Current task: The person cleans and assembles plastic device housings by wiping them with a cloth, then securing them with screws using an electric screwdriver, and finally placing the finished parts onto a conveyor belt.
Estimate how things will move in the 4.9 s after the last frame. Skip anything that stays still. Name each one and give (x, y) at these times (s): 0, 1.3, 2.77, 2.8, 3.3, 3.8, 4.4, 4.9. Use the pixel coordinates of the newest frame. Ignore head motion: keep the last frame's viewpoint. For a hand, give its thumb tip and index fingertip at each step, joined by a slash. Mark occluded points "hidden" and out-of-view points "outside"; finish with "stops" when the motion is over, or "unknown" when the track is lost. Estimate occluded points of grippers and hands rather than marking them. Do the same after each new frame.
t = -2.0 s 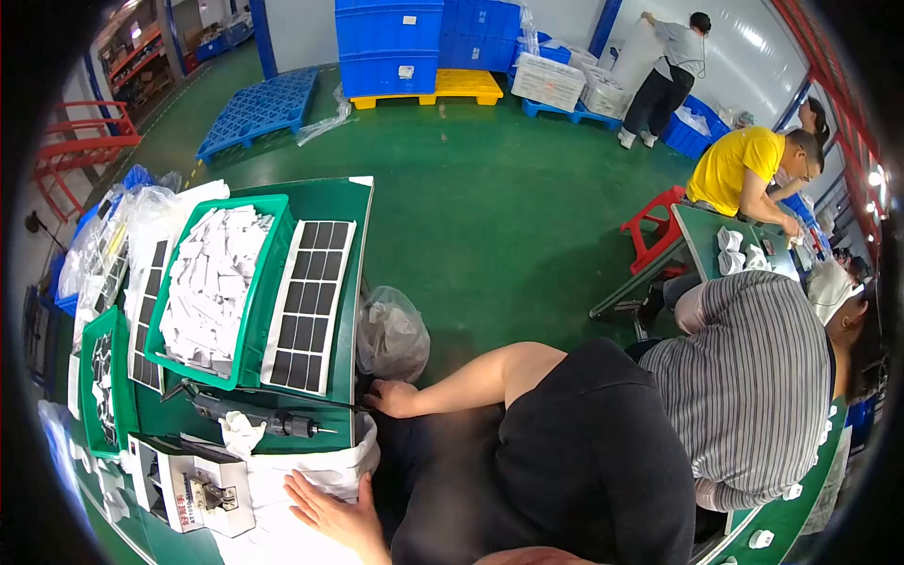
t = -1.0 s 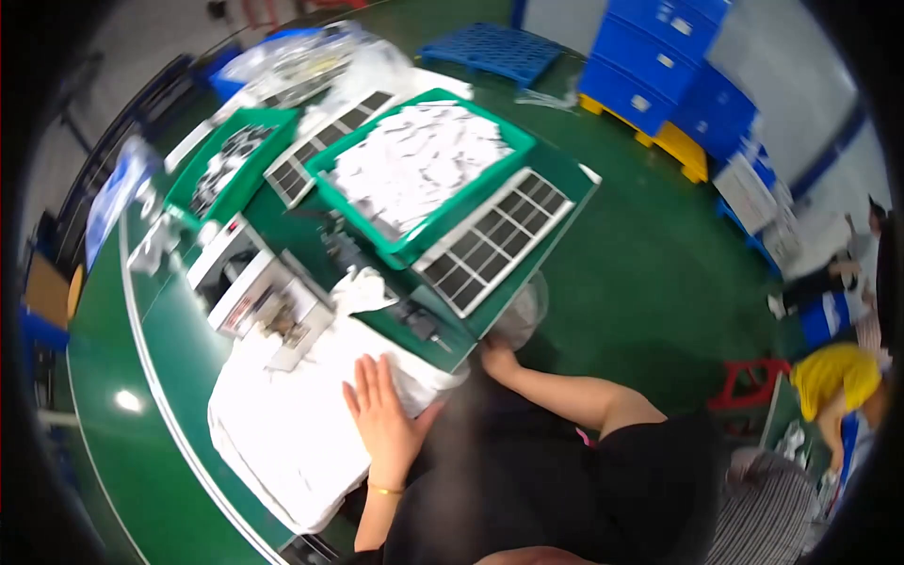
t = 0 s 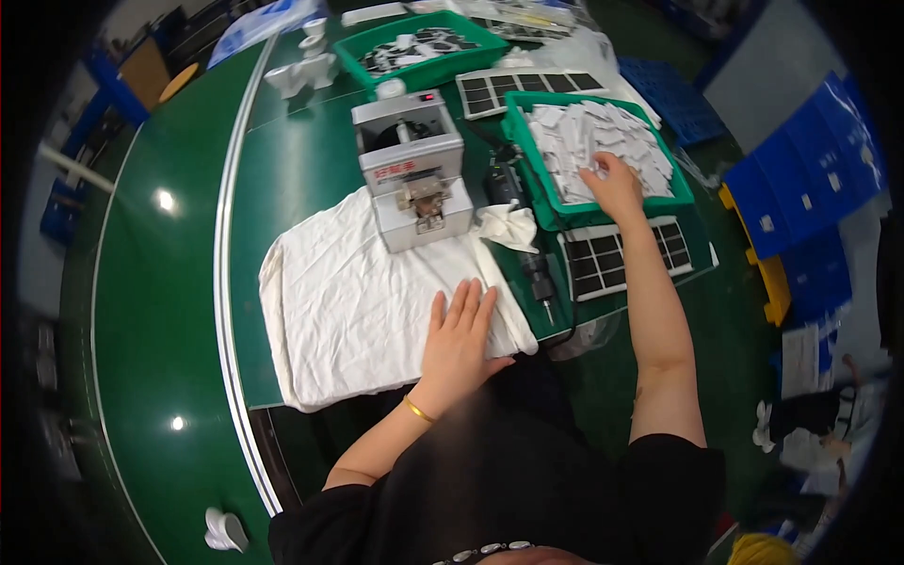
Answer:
white plastic device housing: (223, 530) (224, 516) (430, 383) (430, 383) (433, 353) (438, 346) (451, 353) (439, 356)
black electric screwdriver: (521, 233) (521, 233) (521, 233) (521, 233) (521, 233) (521, 233) (518, 216) (567, 192)
small white wiping cloth: (507, 226) (507, 226) (507, 226) (507, 226) (510, 225) (522, 212) (486, 253) (486, 253)
white plastic battery cover: (593, 162) hidden (458, 364) (457, 365) (463, 350) (462, 353) (473, 358) (466, 360)
left hand: (506, 359)/(491, 289) (233, 520)/(201, 499) (475, 390)/(425, 316) (474, 389)/(424, 315) (481, 384)/(425, 305) (478, 382)/(434, 309) (483, 381)/(451, 313) (475, 382)/(447, 326)
right hand: (584, 169)/(599, 158) (560, 316)/(557, 303) (491, 306)/(492, 281) (500, 288)/(505, 263) (517, 256)/(530, 234) (509, 225)/(530, 223) (502, 234)/(529, 207) (522, 212)/(536, 183)

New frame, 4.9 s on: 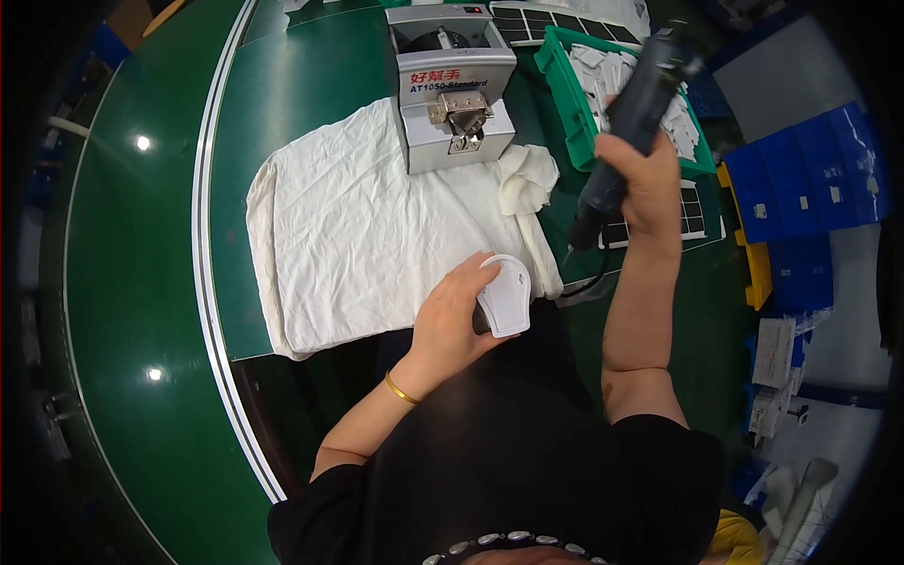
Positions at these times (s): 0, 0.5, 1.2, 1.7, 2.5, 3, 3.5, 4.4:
white plastic device housing: (504, 295) (498, 298) (496, 295) (496, 293) (496, 294) (497, 295) (474, 348) (285, 31)
black electric screwdriver: (631, 130) (556, 39) (466, 56) (594, 161) (606, 252) (606, 251) (565, 127) (572, 149)
left hand: (511, 327)/(495, 259) (504, 330)/(514, 291) (500, 332)/(514, 290) (495, 328)/(513, 287) (499, 328)/(511, 289) (495, 332)/(511, 291) (477, 355)/(464, 269) (307, 55)/(279, 56)
right hand: (598, 138)/(607, 112) (509, 25)/(525, 23) (429, 11)/outside (573, 142)/(568, 66) (539, 258)/(572, 182) (524, 254)/(557, 190) (541, 137)/(553, 124) (629, 183)/(627, 167)

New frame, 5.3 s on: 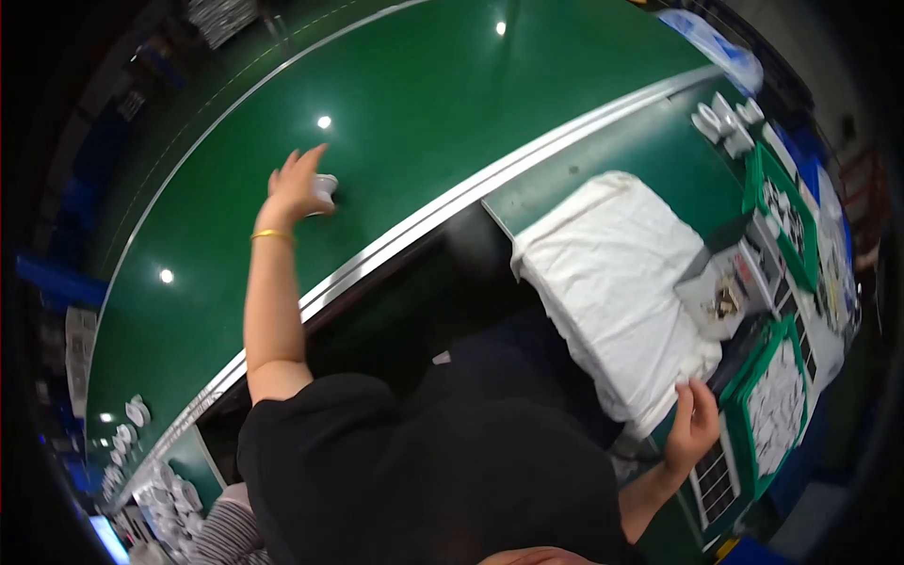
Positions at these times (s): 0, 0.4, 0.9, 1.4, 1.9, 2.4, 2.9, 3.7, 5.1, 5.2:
white plastic device housing: (323, 191) (505, 150) (643, 181) (643, 181) (643, 181) (643, 181) (643, 181) (643, 181) hidden hidden
left hand: (326, 208)/(322, 148) (505, 172)/(501, 126) (641, 305)/(677, 265) (613, 308)/(670, 300) (619, 307)/(668, 296) (612, 304)/(667, 295) (611, 303)/(667, 289) (644, 288)/(674, 282) (702, 476)/(703, 482) (703, 475)/(703, 481)
right hand: (685, 394)/(691, 380) (672, 379)/(680, 370) (668, 441)/(670, 439) (655, 393)/(659, 391) (690, 387)/(706, 379) (686, 390)/(702, 383) (676, 396)/(691, 388) (641, 442)/(645, 441) (504, 461)/(491, 454) (508, 465)/(495, 454)

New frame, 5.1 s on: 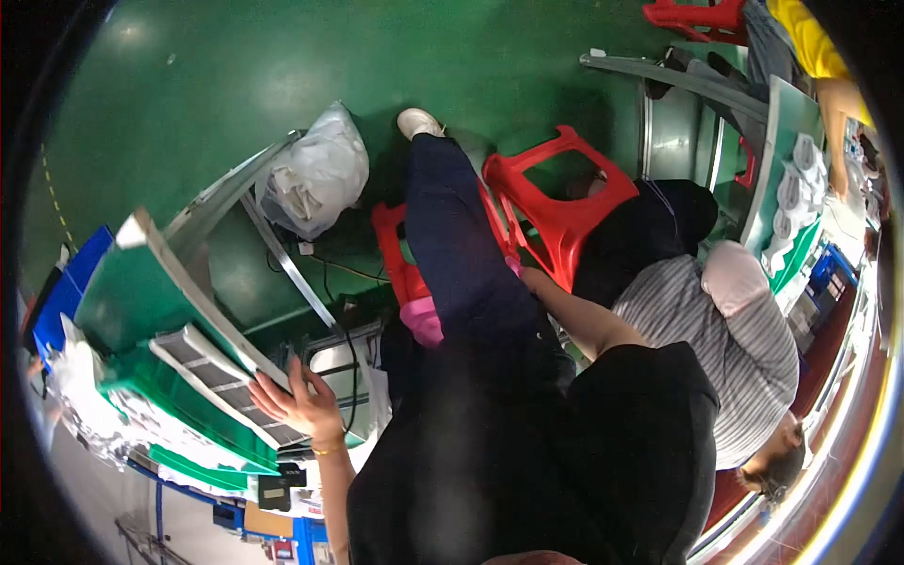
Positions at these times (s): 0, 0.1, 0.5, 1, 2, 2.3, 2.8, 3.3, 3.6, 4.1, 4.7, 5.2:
left hand: (301, 367)/(291, 356) (295, 363)/(289, 352) (290, 362)/(289, 357) (287, 371)/(283, 363) (301, 383)/(283, 371) (321, 417)/(302, 405) (345, 374)/(330, 372) outside/(418, 14) outside/(316, 3) unknown
right hand: (506, 281)/(512, 279) (505, 278)/(509, 284) (506, 262)/(513, 272) (536, 229)/(536, 230) (594, 214)/(593, 217) (630, 133)/(634, 135) unknown

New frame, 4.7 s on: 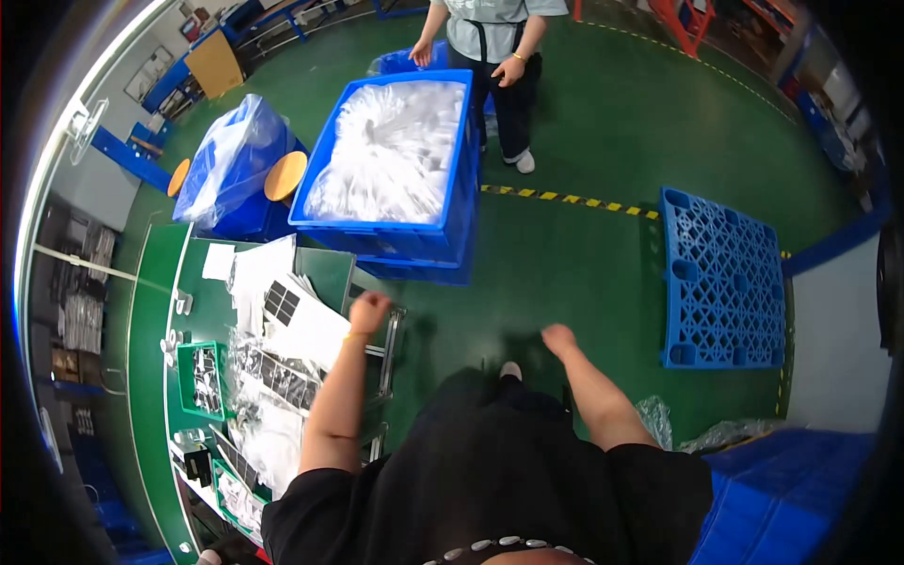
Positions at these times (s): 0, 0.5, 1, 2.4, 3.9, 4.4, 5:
blue crate of bagged white parts: (391, 155) (397, 158) (397, 151) (630, 132) (760, 224) (759, 224) (787, 254)
left hand: (388, 299)/(384, 298) (303, 194)/(294, 195) (303, 191)/(296, 187) (575, 160)/(569, 160) (755, 233)/(748, 230) (729, 171)/(728, 168) (711, 191)/(704, 188)
right hand: (544, 335)/(547, 339) (434, 200)/(448, 199) (439, 178)/(448, 178) (723, 176)/(723, 177) (752, 285)/(748, 290) (754, 225)/(750, 216) (766, 205)/(761, 204)

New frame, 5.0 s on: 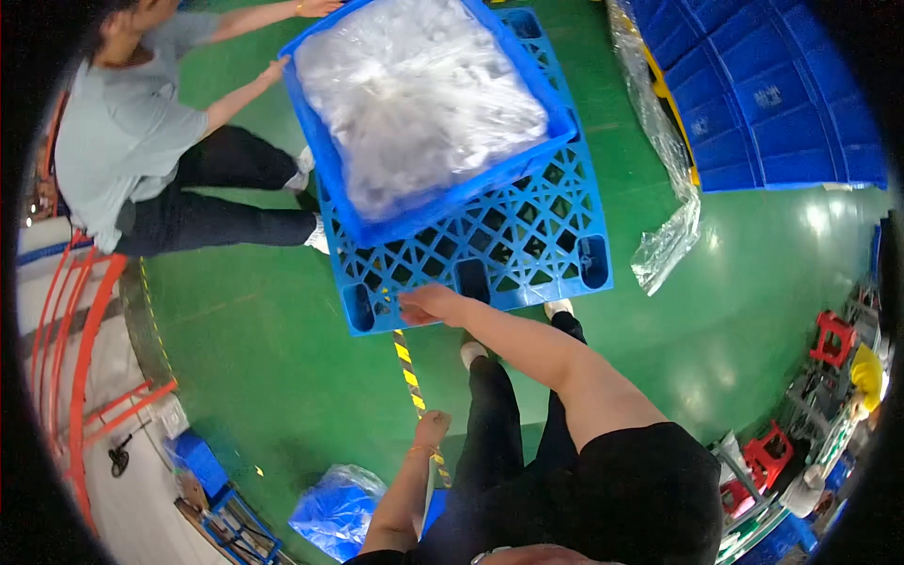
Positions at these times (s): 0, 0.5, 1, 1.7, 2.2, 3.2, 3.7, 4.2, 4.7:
blue crate of bagged white parts: (421, 106) (421, 106) (461, 65) (568, 40) (607, 38) hidden hidden hidden hidden
left hand: (445, 416)/(443, 418) (464, 310)/(452, 298) (469, 159)/(455, 146) (562, 116)/(543, 104) (623, 208)/(613, 183) (748, 399)/(747, 401) (768, 393)/(770, 388) (822, 385)/(820, 385) (821, 388)/(821, 385)
right hand: (401, 290)/(405, 305) (573, 259)/(577, 252) (565, 145)/(563, 140) (640, 111)/(637, 105) (685, 393)/(684, 393) (645, 511)/(639, 511) (722, 484)/(715, 484) (761, 470)/(757, 469) (782, 471)/(778, 473)

